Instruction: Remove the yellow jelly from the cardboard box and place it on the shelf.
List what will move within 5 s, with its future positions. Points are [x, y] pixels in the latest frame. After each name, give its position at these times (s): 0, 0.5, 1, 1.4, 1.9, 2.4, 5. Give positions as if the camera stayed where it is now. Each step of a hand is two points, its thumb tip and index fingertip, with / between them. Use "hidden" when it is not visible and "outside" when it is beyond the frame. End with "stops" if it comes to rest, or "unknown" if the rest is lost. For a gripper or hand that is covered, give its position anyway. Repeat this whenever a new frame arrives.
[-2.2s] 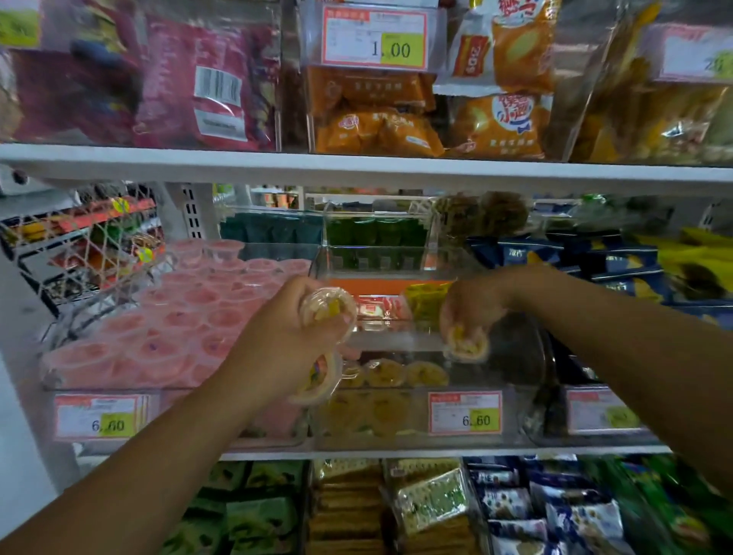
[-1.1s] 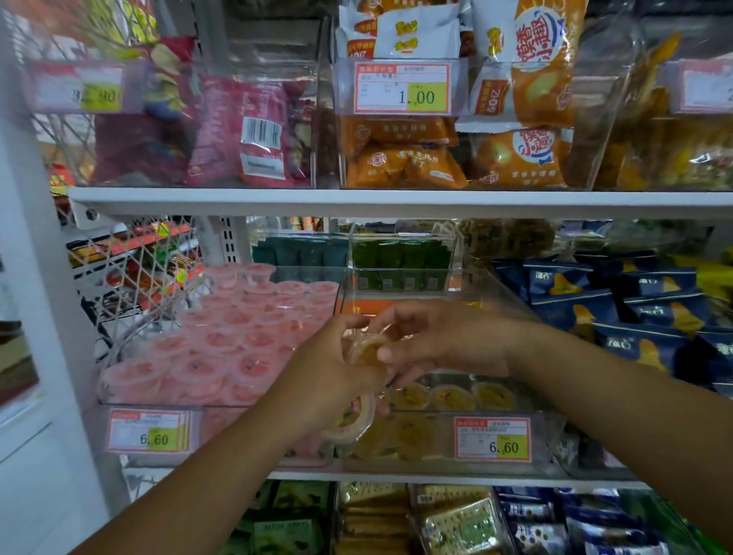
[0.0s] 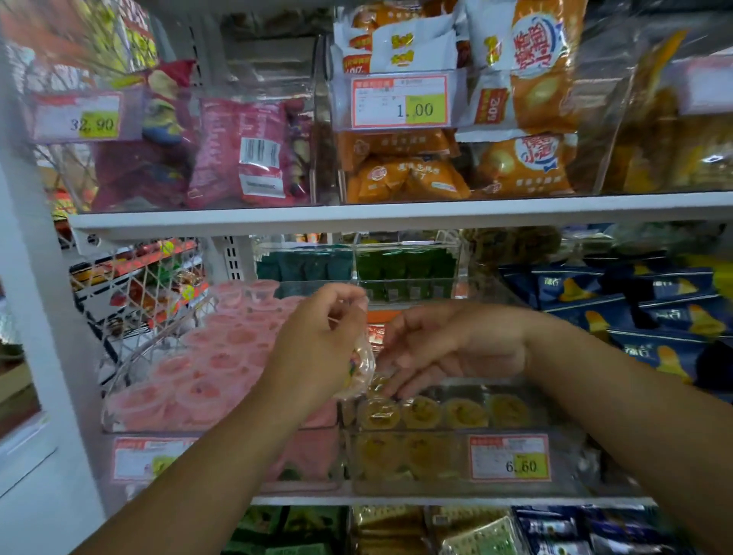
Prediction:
yellow jelly cup: [356, 367] [426, 357] [412, 384] stops
left hand: [359, 295]/[368, 287] [363, 341]/[367, 299] [357, 346]/[362, 311] [357, 402]/[376, 368] outside outside outside
right hand: [395, 366]/[379, 353] [428, 354]/[428, 353] [424, 383]/[430, 385] [412, 331]/[406, 327] outside outside outside

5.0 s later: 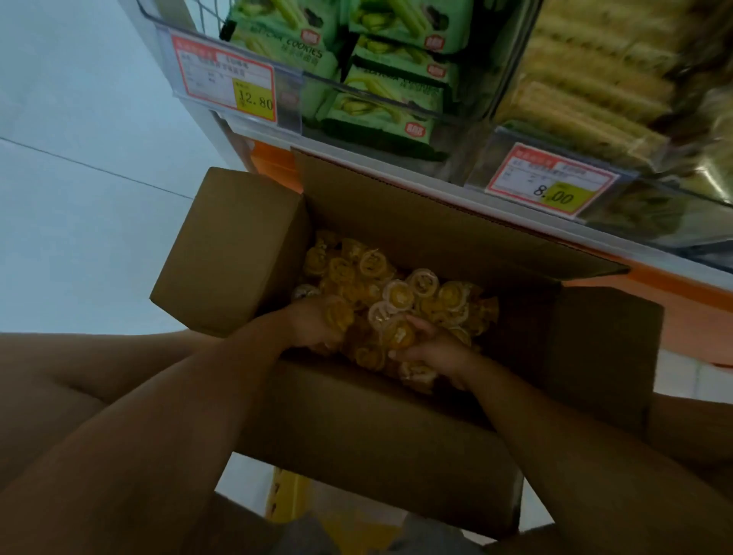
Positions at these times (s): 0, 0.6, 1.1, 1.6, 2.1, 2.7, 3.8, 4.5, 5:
yellow jelly cup: [396, 334] [468, 311] [522, 336] [509, 326] [489, 337] outside hidden hidden hidden
yellow jelly cup: [417, 371] [472, 383] [535, 406] [550, 364] [549, 372] outside hidden hidden hidden
yellow jelly cup: hidden [436, 293] [441, 303] [415, 292] [425, 314] [573, 158] hidden hidden hidden
yellow jelly cup: [337, 314] [432, 272] [444, 270] [413, 257] [428, 280] [638, 31] hidden hidden hidden
left hand: [344, 333]/[346, 328] [479, 328]/[451, 279] [496, 331]/[475, 259] [462, 318]/[442, 243] [467, 345]/[458, 268] [686, 235]/outside unknown
right hand: [390, 353]/[397, 313] [425, 344]/[434, 277] [485, 338]/[489, 296] [511, 330]/[487, 306] [511, 322]/[468, 300] outside unknown

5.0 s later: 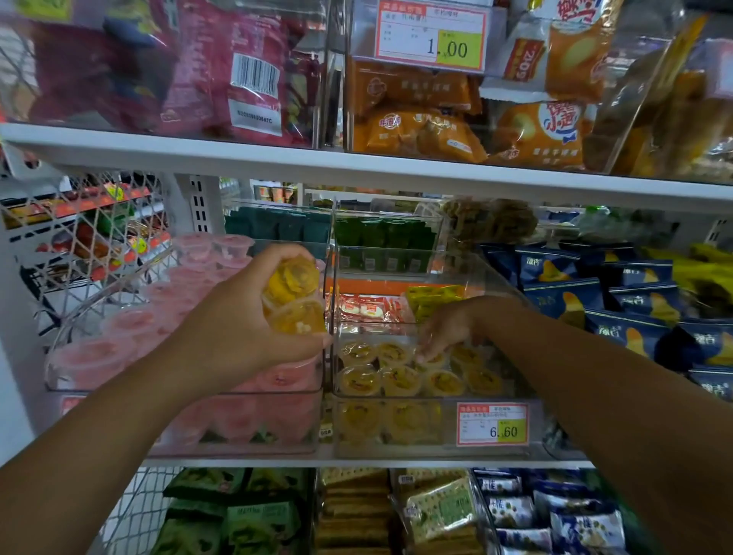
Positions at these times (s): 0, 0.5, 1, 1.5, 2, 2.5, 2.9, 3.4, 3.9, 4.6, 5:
yellow jelly cup: [299, 319] [302, 317] [324, 311] [358, 293] [356, 323] [355, 332] [358, 327] stops
yellow jelly cup: [292, 280] [295, 278] [316, 274] [350, 263] [305, 267] [304, 270] [340, 272] [401, 302] [390, 329] hidden hidden
yellow jelly cup: hidden hidden hidden hidden hidden hidden hidden [318, 288] [313, 295] [359, 285] [386, 293]
left hand: [337, 342]/[323, 261] [340, 336]/[326, 255] [361, 332]/[346, 252] [404, 304]/[374, 244] [327, 290]/[330, 262] [328, 294]/[330, 261] [369, 300]/[364, 246] [352, 309]/[348, 267] [347, 307]/[349, 284] [378, 302]/[400, 228] [406, 318]/[403, 221]
right hand: [416, 360]/[419, 347] [446, 352]/[435, 341] [414, 318]/[404, 313] [363, 302]/[346, 294] [364, 331]/[364, 328] [356, 343]/[353, 333] [358, 271]/[341, 270] [395, 313]/[392, 305] [386, 335]/[391, 338] [377, 277]/[362, 294] [396, 290]/[389, 289]

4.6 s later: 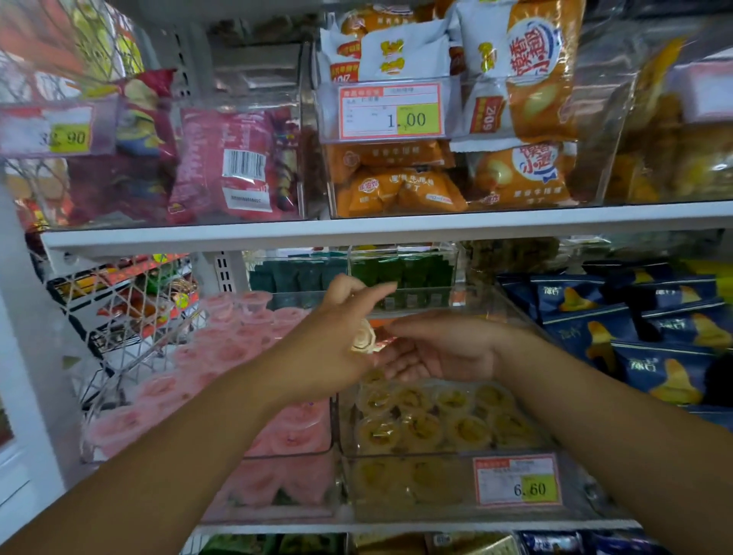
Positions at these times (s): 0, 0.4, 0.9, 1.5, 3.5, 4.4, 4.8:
yellow jelly cup: [362, 338] [393, 342] [447, 373] stops
left hand: [383, 352]/[398, 276] [413, 367]/[400, 269] [357, 348]/[361, 316] [358, 347]/[363, 320] outside outside outside
right hand: [381, 327]/[368, 345] [403, 337]/[396, 336] [443, 355]/[447, 362] [445, 353]/[444, 358] outside outside outside

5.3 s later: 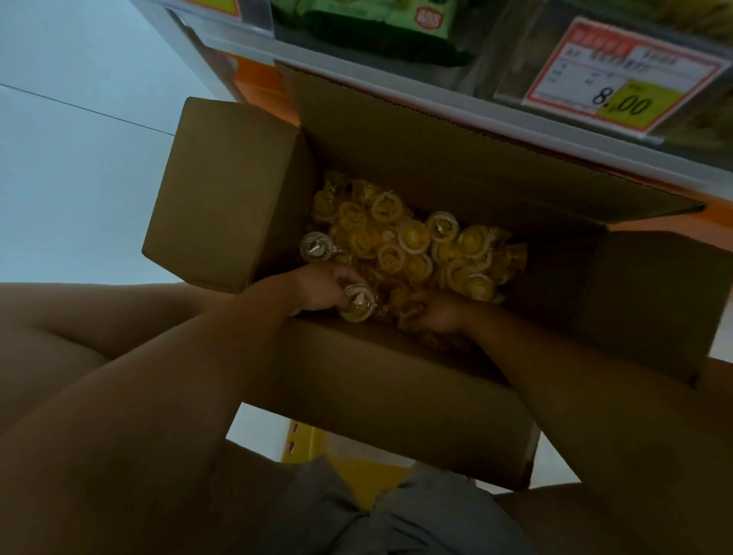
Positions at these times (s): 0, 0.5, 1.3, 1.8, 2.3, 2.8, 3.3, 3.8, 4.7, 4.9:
yellow jelly cup: [405, 304] [439, 317] [524, 327] [644, 317] hidden hidden hidden hidden hidden hidden
yellow jelly cup: hidden [470, 337] [569, 393] [631, 423] hidden hidden hidden hidden hidden hidden
yellow jelly cup: [357, 301] [378, 299] [478, 273] [519, 260] hidden hidden hidden hidden hidden hidden
yellow jelly cup: hidden hidden [418, 315] [447, 321] hidden hidden hidden hidden hidden hidden
left hand: [347, 309]/[365, 284] [412, 273]/[408, 281] [474, 243]/[480, 272] [539, 272]/[527, 253] unknown
right hand: [405, 324]/[398, 305] [428, 298]/[432, 265] [547, 284]/[501, 263] [626, 322]/[555, 276] unknown

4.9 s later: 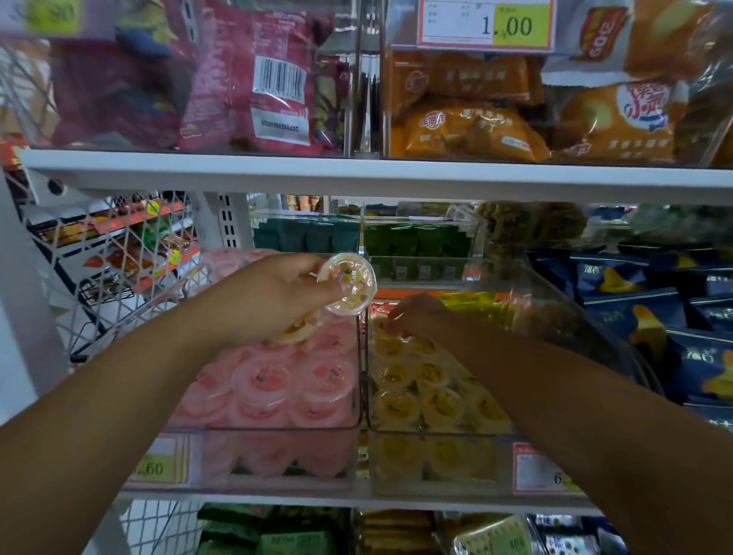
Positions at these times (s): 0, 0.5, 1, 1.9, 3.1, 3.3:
yellow jelly cup: [346, 284] [345, 286] [354, 287] [422, 326] hidden hidden
yellow jelly cup: [294, 327] [292, 331] [300, 330] [327, 337] stops
left hand: [349, 277]/[354, 274] [346, 281]/[349, 277] [355, 283]/[352, 292] [377, 315]/[371, 304] stops
right hand: [386, 329]/[393, 326] [379, 331]/[384, 328] [386, 315]/[387, 317] [421, 315]/[440, 329] [382, 348]/[382, 329] [386, 350]/[382, 326]

